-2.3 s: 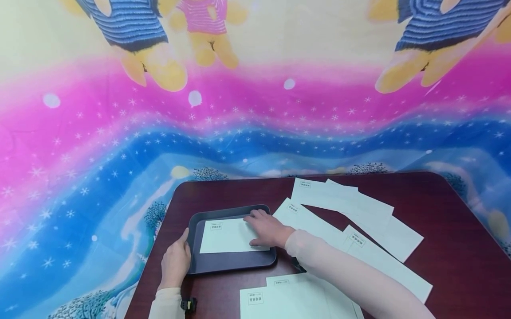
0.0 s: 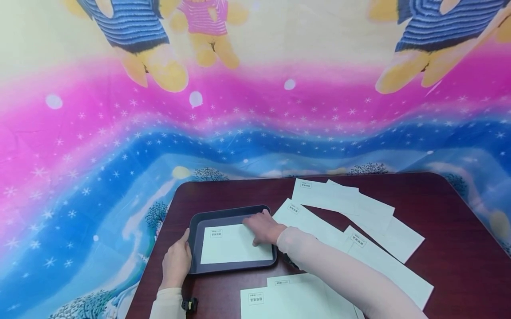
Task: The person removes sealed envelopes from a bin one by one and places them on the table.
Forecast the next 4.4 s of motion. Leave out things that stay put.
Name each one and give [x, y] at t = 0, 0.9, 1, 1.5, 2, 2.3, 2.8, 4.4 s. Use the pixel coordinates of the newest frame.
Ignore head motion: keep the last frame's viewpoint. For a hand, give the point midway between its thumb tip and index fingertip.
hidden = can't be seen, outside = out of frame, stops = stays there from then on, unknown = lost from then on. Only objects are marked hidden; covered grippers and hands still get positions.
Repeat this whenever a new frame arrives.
pale green envelope: [236, 243] [237, 240] [237, 240] [241, 234] [249, 233] [254, 233] [264, 229] [296, 204]
right hand: [250, 237] [249, 225] [249, 224] [254, 220] [264, 219] [271, 219] [278, 216] [314, 198]

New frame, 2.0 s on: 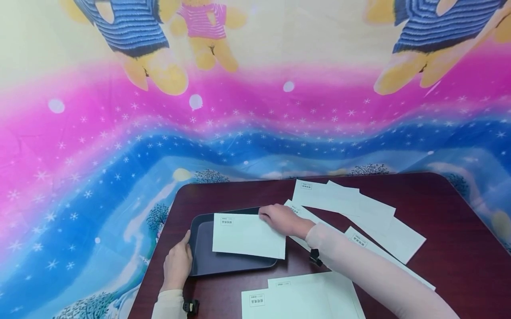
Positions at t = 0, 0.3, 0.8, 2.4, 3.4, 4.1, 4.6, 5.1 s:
pale green envelope: [249, 235] [254, 235] [264, 230] [297, 205] [297, 198] [292, 201] stops
right hand: [264, 221] [271, 221] [279, 218] [315, 199] [314, 191] [309, 194] stops

